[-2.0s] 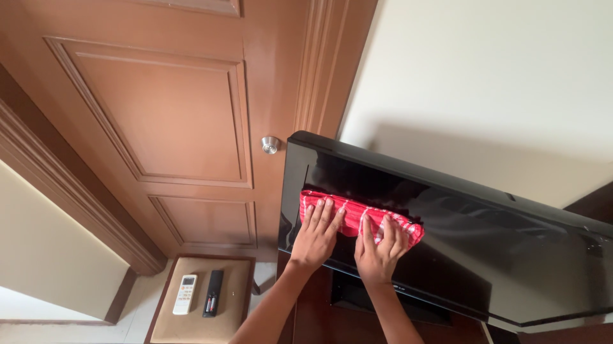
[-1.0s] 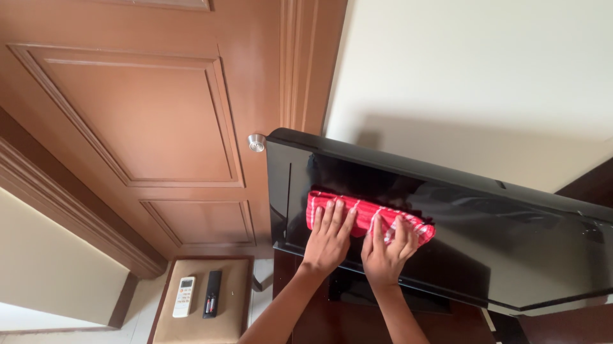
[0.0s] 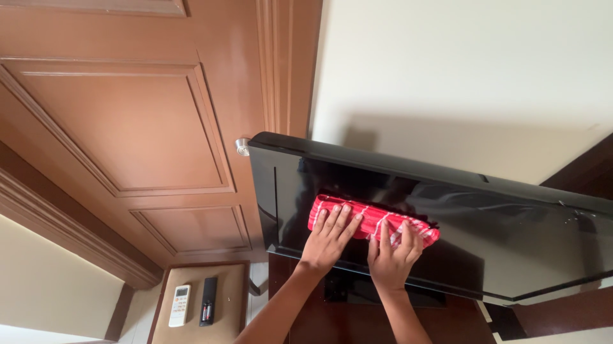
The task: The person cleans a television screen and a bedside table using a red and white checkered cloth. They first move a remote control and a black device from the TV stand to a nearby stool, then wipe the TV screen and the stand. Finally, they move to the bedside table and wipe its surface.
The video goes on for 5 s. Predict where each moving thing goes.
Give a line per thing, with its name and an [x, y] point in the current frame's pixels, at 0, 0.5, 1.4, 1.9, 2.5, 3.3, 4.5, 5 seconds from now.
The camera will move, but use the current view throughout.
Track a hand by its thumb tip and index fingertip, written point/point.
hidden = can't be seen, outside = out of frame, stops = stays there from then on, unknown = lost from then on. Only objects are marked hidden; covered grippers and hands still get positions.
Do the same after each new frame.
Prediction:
red and white checkered cloth: [372, 222] [381, 225] [391, 236] [394, 239] [393, 242] [384, 241] [368, 238] [362, 238]
left hand: [343, 236]/[358, 213] [351, 240]/[368, 217] [361, 249]/[381, 228] [364, 251]/[384, 232] [364, 254]/[382, 235] [352, 254]/[371, 234] [335, 251]/[353, 230] [329, 252]/[346, 229]
right hand: [373, 235]/[384, 221] [383, 239]/[394, 225] [393, 249]/[409, 235] [395, 251]/[413, 238] [397, 254]/[411, 241] [391, 254]/[401, 241] [376, 249]/[379, 236] [372, 247]/[372, 234]

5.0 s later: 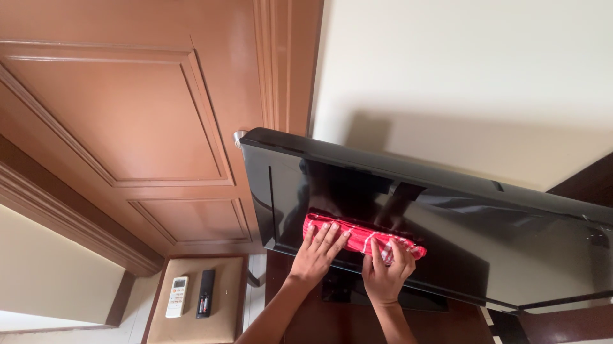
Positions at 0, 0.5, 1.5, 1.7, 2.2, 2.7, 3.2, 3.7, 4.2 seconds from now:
red and white checkered cloth: [362, 240] [357, 240] [332, 337] [332, 334] [335, 330] [337, 337] outside outside [551, 315]
left hand: [328, 253]/[346, 231] [336, 246]/[340, 235] [309, 341]/[316, 330] [308, 341]/[316, 323] outside/[313, 319] outside/[317, 329] outside outside [498, 328]/[512, 300]
right hand: [372, 250]/[373, 238] [371, 251]/[368, 242] outside/[343, 336] outside/[344, 330] [349, 343]/[348, 317] [355, 341]/[349, 327] outside outside [583, 338]/[590, 330]

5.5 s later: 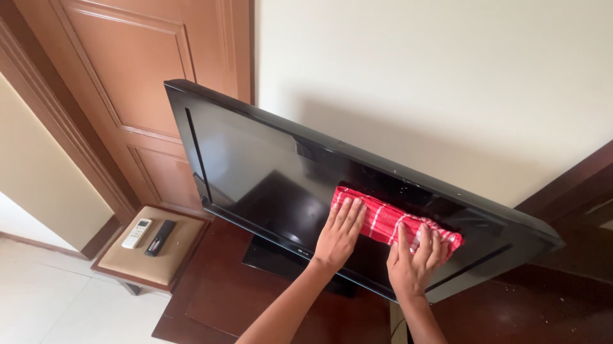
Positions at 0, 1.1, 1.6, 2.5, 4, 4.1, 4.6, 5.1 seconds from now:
red and white checkered cloth: [391, 223] [402, 232] [414, 233] [415, 238] [399, 247] [395, 248] [395, 249] [393, 254]
left hand: [354, 230]/[362, 205] [363, 238]/[373, 214] [375, 239]/[382, 216] [377, 244]/[385, 221] [368, 251]/[374, 229] [367, 254]/[374, 231] [364, 255]/[374, 233] [364, 261]/[371, 238]
right hand: [398, 237]/[401, 225] [413, 247]/[416, 235] [426, 246]/[430, 234] [427, 254]/[430, 243] [410, 263]/[415, 253] [408, 265]/[412, 255] [408, 266]/[414, 256] [405, 270]/[410, 260]

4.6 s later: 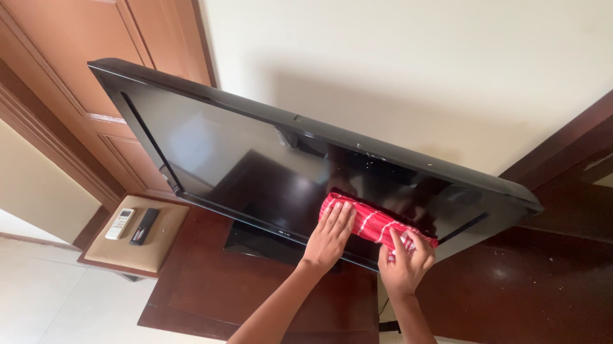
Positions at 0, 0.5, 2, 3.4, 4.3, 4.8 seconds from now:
red and white checkered cloth: [374, 225] [373, 230] [357, 241] [349, 244] [300, 309] [255, 294]
left hand: [343, 233]/[352, 209] [344, 238]/[350, 215] [332, 253]/[336, 228] [329, 253]/[336, 231] [276, 322]/[284, 302] [240, 314]/[232, 293]
right hand: [388, 241]/[394, 231] [386, 244]/[390, 234] [371, 256]/[370, 244] [363, 269]/[360, 255] [316, 321]/[311, 305] [271, 313]/[269, 285]

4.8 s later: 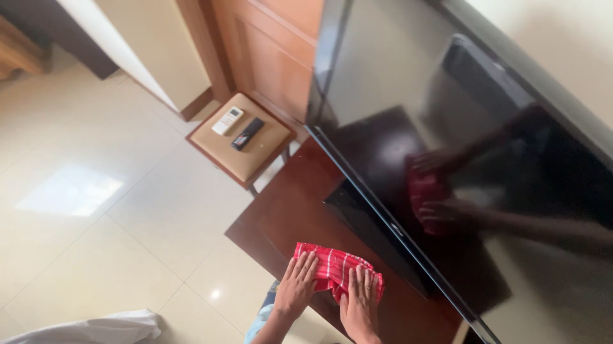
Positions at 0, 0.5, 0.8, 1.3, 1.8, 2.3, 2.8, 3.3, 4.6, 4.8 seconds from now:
red and white checkered cloth: [336, 269] [305, 239] [306, 237] [283, 257] outside outside outside outside outside outside
left hand: [316, 280]/[315, 257] [287, 249]/[287, 229] [283, 250]/[287, 230] [259, 280]/[259, 262] outside outside outside outside outside outside
right hand: [344, 295]/[354, 269] [314, 257]/[322, 233] [317, 252]/[316, 231] [308, 260]/[297, 243] [229, 323]/[206, 318] outside outside outside outside outside

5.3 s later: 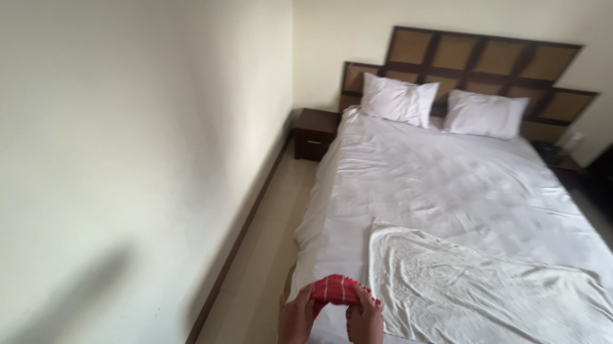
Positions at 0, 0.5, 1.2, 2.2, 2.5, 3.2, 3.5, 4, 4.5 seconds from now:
red and white checkered cloth: [337, 290] [332, 251] [283, 202] [287, 186] [289, 176] [279, 151] [284, 143] [297, 126] [309, 113]
left hand: [311, 300]/[311, 284] [310, 261]/[310, 247] [264, 205]/[268, 199] [271, 183]/[273, 181] [274, 171]/[276, 169] [266, 145]/[269, 145] [271, 138]/[274, 139] [287, 124]/[288, 123] [299, 113]/[300, 112]
right hand: [356, 309]/[355, 287] [351, 261]/[349, 244] [298, 207]/[298, 196] [303, 192]/[303, 186] [304, 185]/[306, 178] [289, 159]/[293, 155] [294, 149]/[297, 145] [307, 132]/[308, 129] [316, 116]/[318, 114]

